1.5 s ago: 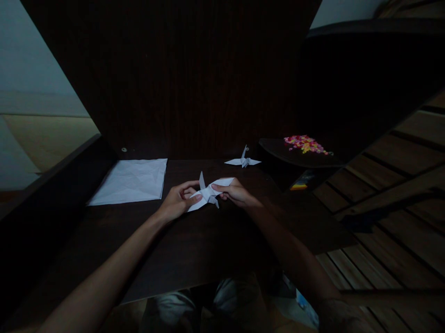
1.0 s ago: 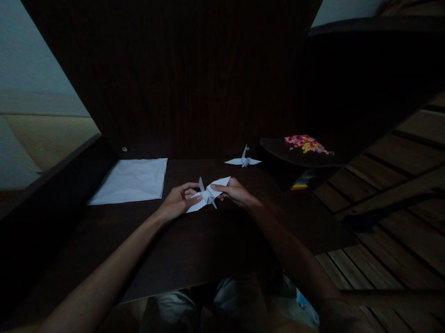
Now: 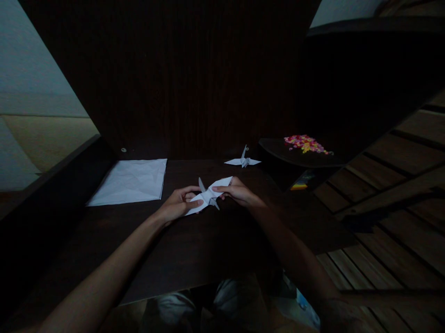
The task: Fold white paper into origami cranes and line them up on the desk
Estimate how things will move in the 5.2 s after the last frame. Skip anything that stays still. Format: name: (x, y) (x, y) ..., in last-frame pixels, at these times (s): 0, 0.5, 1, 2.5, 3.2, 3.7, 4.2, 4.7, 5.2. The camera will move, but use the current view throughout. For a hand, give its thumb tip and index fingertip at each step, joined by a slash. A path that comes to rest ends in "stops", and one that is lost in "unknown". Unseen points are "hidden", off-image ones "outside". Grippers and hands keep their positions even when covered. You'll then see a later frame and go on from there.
white origami crane: (208, 196) (200, 186) (200, 187) (219, 161) stops
white square paper sheet: (132, 181) (132, 181) (132, 181) (132, 181) (129, 179) (140, 171) (196, 176) (199, 181) (195, 181)
left hand: (205, 203)/(204, 191) (198, 191)/(194, 183) (192, 181)/(193, 185) (162, 184)/(158, 182) (158, 183)/(154, 186) (170, 179)/(167, 180) (203, 193)/(203, 188) (180, 175)/(181, 172) (180, 177)/(177, 174)
right hand: (213, 190)/(213, 189) (222, 172)/(223, 174) (210, 185)/(209, 187) (218, 160)/(226, 157) (203, 189)/(206, 194) (200, 184)/(198, 178) (207, 181)/(207, 174) (220, 178)/(217, 173) (215, 180)/(212, 176)

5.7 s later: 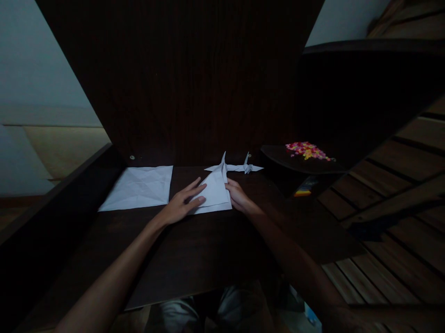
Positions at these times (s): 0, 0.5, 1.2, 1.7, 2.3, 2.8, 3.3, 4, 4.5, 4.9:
white square paper sheet: (213, 192) (212, 190) (207, 189) (201, 198) (203, 193) (202, 197) (201, 183) (207, 185) (207, 187) (202, 195)
left hand: (203, 198)/(208, 186) (206, 201)/(208, 185) (200, 192)/(199, 190) (203, 198)/(202, 190) (199, 192)/(198, 192) (200, 193)/(199, 194) (196, 183)/(194, 179) (199, 191)/(197, 177) (198, 194)/(200, 192) (195, 201)/(204, 198)
right hand: (218, 181)/(214, 180) (213, 184)/(211, 181) (212, 191)/(211, 183) (221, 198)/(203, 187) (215, 193)/(216, 192) (218, 185)/(218, 187) (206, 193)/(213, 169) (210, 190)/(208, 180) (213, 187)/(210, 188) (203, 198)/(200, 199)

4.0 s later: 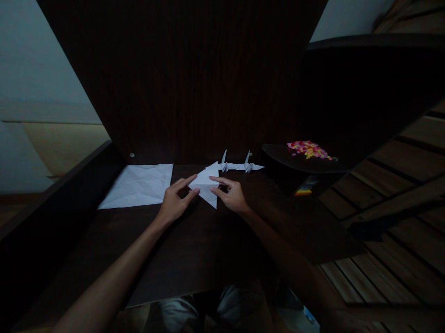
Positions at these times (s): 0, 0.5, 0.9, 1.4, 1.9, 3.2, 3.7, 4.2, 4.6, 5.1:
white square paper sheet: (207, 184) (208, 186) (202, 194) (199, 179) (207, 183) (199, 193) (203, 188) (205, 184) (206, 187) (205, 187)
left hand: (199, 190)/(197, 175) (198, 192)/(201, 190) (195, 200)/(204, 197) (197, 188)/(194, 194) (206, 194)/(207, 192) (203, 186)/(207, 193) (204, 190)/(198, 179) (208, 198)/(200, 179) (208, 201)/(201, 180) (207, 201)/(199, 177)
right hand: (210, 189)/(209, 178) (213, 186)/(210, 187) (204, 197)/(201, 198) (216, 182)/(229, 161) (205, 189)/(206, 195) (217, 180)/(208, 188) (218, 179)/(212, 184) (206, 191)/(204, 191) (220, 179)/(218, 180) (210, 186)/(211, 191)

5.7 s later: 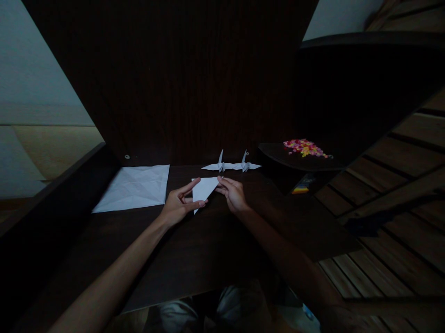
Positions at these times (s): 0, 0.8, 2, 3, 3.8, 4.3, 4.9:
white square paper sheet: (203, 189) (205, 183) (206, 180) (187, 172) (199, 179) (198, 179) (208, 178)
left hand: (205, 204)/(198, 178) (207, 205)/(194, 172) (201, 193)/(198, 183) (181, 181)/(182, 185) (201, 195)/(201, 189) (185, 182)/(183, 186) (183, 183)/(187, 187)
right hand: (218, 178)/(216, 180) (208, 185)/(210, 187) (206, 187)/(207, 187) (214, 182)/(221, 180) (201, 193)/(199, 187) (210, 184)/(209, 189) (229, 175)/(229, 177)

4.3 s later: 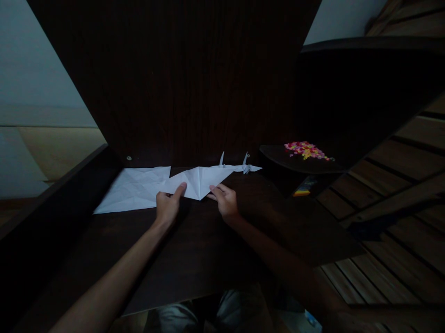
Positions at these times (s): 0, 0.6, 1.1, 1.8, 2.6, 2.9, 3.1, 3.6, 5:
white square paper sheet: (200, 181) (209, 180) (193, 186) (201, 192) (200, 185) (200, 188) (199, 187) (205, 194) (201, 196)
left hand: (186, 184)/(184, 188) (184, 185)/(188, 188) (183, 181)/(180, 189) (191, 189)/(187, 193) (184, 188)/(180, 190) (178, 182)/(177, 191) (175, 180)/(171, 200) (193, 201)/(191, 203) (197, 200)/(202, 197)
right hand: (211, 186)/(210, 191) (230, 178)/(231, 179) (216, 182)/(224, 182) (210, 186)/(208, 188) (216, 184)/(216, 181) (211, 193)/(213, 184) (211, 192)/(213, 187) (211, 190)/(212, 196) (205, 204)/(200, 197)

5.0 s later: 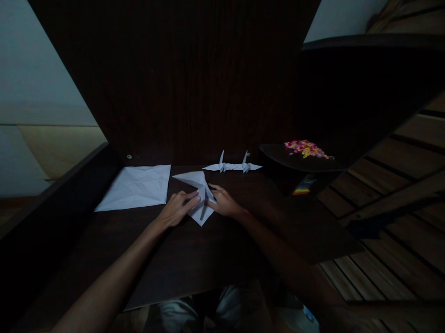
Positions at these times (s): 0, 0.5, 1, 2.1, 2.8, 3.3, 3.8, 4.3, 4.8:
left hand: (197, 198)/(202, 195) (199, 190)/(195, 194) (185, 189)/(178, 184) (198, 194)/(196, 187) (201, 197)/(199, 186) (202, 197)/(200, 186) (198, 197)/(198, 191) (195, 199)/(192, 192) (196, 206)/(202, 199)
right hand: (205, 202)/(200, 195) (204, 203)/(199, 197) (202, 203)/(200, 194) (202, 200)/(206, 192) (204, 198)/(207, 194) (204, 197)/(211, 195) (204, 196)/(210, 194) (205, 197)/(206, 193) (206, 198)/(203, 187)

